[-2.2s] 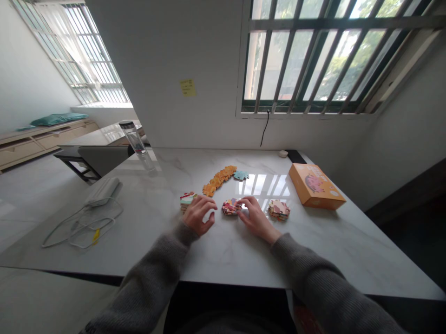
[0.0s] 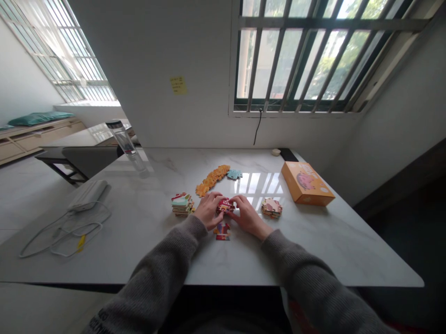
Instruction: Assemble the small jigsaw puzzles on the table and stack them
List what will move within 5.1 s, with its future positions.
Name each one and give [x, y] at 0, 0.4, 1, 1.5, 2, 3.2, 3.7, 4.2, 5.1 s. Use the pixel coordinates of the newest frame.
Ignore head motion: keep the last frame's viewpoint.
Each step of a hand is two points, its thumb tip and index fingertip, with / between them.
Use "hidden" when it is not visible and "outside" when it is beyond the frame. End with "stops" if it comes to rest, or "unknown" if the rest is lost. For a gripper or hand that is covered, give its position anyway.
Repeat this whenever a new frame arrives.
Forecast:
dark red and white puzzle piece: [224, 204] [224, 204] [228, 209] [224, 222] [221, 231] hidden hidden hidden hidden
pink patterned puzzle piece: hidden hidden hidden [227, 206] [227, 206] [223, 227] [221, 230] stops
green and orange puzzle piece: hidden hidden hidden hidden hidden [225, 205] [225, 205] [225, 205] [237, 205]
left hand: [222, 213]/[226, 200] [222, 210]/[224, 197] [226, 212]/[222, 208] [225, 227]/[223, 220] [219, 215]/[222, 209] [211, 211]/[218, 205] [215, 209]/[219, 208] [222, 214]/[223, 209] [221, 215]/[225, 203]
right hand: [228, 211]/[228, 204] [230, 214]/[229, 205] [234, 207]/[233, 202] [229, 223]/[227, 216] [225, 240]/[224, 233] [230, 233]/[227, 228] [228, 237]/[226, 232] [232, 213]/[227, 207] [245, 214]/[242, 207]

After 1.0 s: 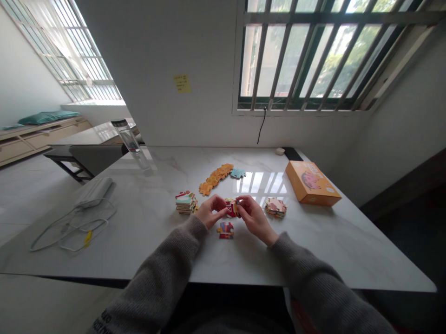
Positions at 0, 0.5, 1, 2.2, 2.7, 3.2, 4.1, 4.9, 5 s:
dark red and white puzzle piece: [231, 208] [228, 221] [224, 229] hidden hidden hidden hidden hidden hidden
pink patterned puzzle piece: hidden [230, 204] [230, 204] [226, 225] [225, 229] stops
green and orange puzzle piece: hidden hidden hidden [228, 204] [228, 204] [228, 203] [240, 204] [273, 204] [273, 204]
left hand: [230, 211]/[225, 206] [228, 226]/[227, 219] [223, 214]/[225, 208] [214, 209]/[221, 203] [218, 207]/[223, 206] [225, 213]/[226, 208] [224, 213]/[229, 201] stops
right hand: [238, 205]/[237, 201] [233, 222]/[230, 215] [229, 239]/[227, 231] [234, 232]/[231, 226] [232, 236]/[229, 231] [235, 212]/[231, 206] [249, 213]/[246, 206] [277, 208]/[272, 205] [263, 213]/[258, 211]

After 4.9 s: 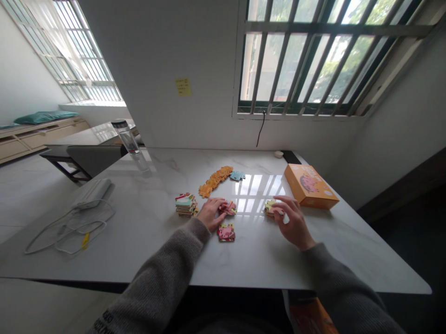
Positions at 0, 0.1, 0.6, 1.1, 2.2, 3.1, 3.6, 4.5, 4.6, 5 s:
pink and red puzzle piece: [229, 207] [229, 207] [228, 207] [270, 198] [275, 206] [275, 206] [275, 206] hidden hidden hidden
brown and lime puzzle piece: hidden hidden hidden [228, 208] [230, 213] [225, 232] stops
teal and peach puzzle piece: hidden hidden hidden hidden [229, 204] [229, 207] [236, 212] [277, 205] stops
left hand: [224, 213]/[228, 204] [224, 213]/[228, 205] [225, 214]/[227, 205] [222, 214]/[227, 205] [226, 219]/[227, 209] [222, 213]/[225, 209] [229, 221]/[229, 214] [221, 214]/[225, 207] stops
right hand: [276, 211]/[272, 208] [263, 216]/[258, 213] [231, 214]/[230, 210] [272, 207]/[269, 199] [237, 218]/[235, 213] [234, 232]/[231, 226] [241, 219]/[238, 210] [279, 211]/[278, 204] [279, 212]/[278, 207] [267, 215]/[263, 210]

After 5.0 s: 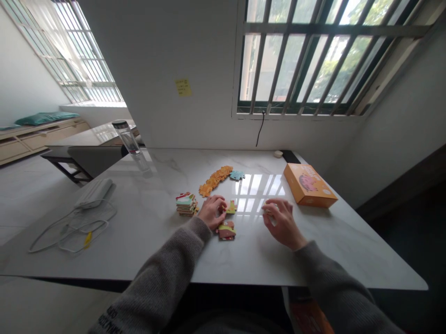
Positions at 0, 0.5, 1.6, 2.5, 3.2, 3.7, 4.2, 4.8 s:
yellow and peach puzzle piece: [230, 207] [231, 212] [228, 230] hidden hidden hidden hidden hidden
pink and brown puzzle piece: hidden hidden [233, 212] [227, 229] stops
white and brown puzzle piece: hidden hidden hidden [226, 209] [256, 200] [273, 203] [271, 203] hidden
lime green puzzle piece: hidden hidden hidden hidden [227, 208] [227, 208] [229, 204] [256, 208]
left hand: [223, 213]/[225, 209] [228, 216]/[228, 205] [228, 219]/[230, 213] [223, 214]/[225, 209] [221, 213]/[224, 205] [221, 214]/[222, 206] [224, 213]/[221, 207] [231, 219]/[232, 213]
right hand: [266, 213]/[263, 209] [237, 218]/[234, 212] [240, 219]/[236, 211] [239, 221]/[233, 216] [262, 208]/[260, 202] [280, 210]/[279, 205] [267, 215]/[261, 212] [262, 216]/[261, 209]

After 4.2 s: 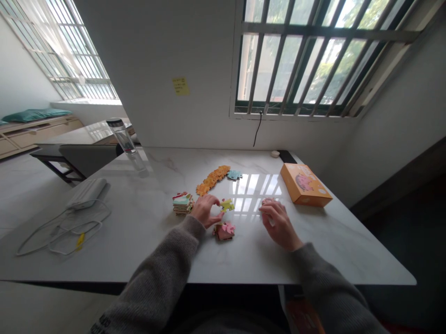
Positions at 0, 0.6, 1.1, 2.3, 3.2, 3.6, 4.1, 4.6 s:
pink and brown puzzle piece: [224, 230] [224, 230] [224, 230] [221, 232] [225, 217] [226, 215] [226, 214] [231, 213]
lime green puzzle piece: [226, 204] [253, 208] [271, 204] stops
left hand: [221, 212]/[219, 207] [228, 219]/[229, 213] [221, 214]/[223, 213] [218, 211]/[222, 211] [225, 223]/[224, 213] [227, 219]/[226, 211] [221, 221]/[227, 208] [227, 222]/[228, 210]
right hand: [264, 214]/[259, 211] [259, 215]/[258, 209] [277, 209]/[276, 206] [224, 244]/[227, 231] [231, 225]/[227, 216] [232, 219]/[225, 214] [232, 220]/[226, 214] [235, 210]/[233, 205]

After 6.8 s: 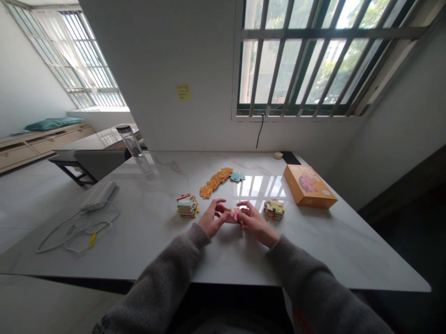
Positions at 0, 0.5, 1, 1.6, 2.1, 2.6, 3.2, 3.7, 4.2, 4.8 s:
pink and brown puzzle piece: [231, 216] [189, 191] [187, 195] [187, 199] [187, 200] [189, 201] [185, 198] stops
left hand: [230, 214]/[226, 202] [191, 189]/[190, 183] [183, 192]/[185, 188] [192, 208]/[197, 190] [187, 209]/[199, 196] [197, 207]/[197, 204] [228, 221]/[231, 214] [222, 223]/[227, 216] [212, 212]/[216, 212] [213, 216]/[218, 216]
right hand: [235, 211]/[236, 207] [239, 210]/[237, 200] [237, 212]/[236, 201] [239, 211]/[238, 199] [240, 210]/[239, 198] [239, 211]/[238, 199] [239, 212]/[236, 202] [233, 203]/[227, 196] [203, 191]/[209, 177] [207, 196]/[208, 183]

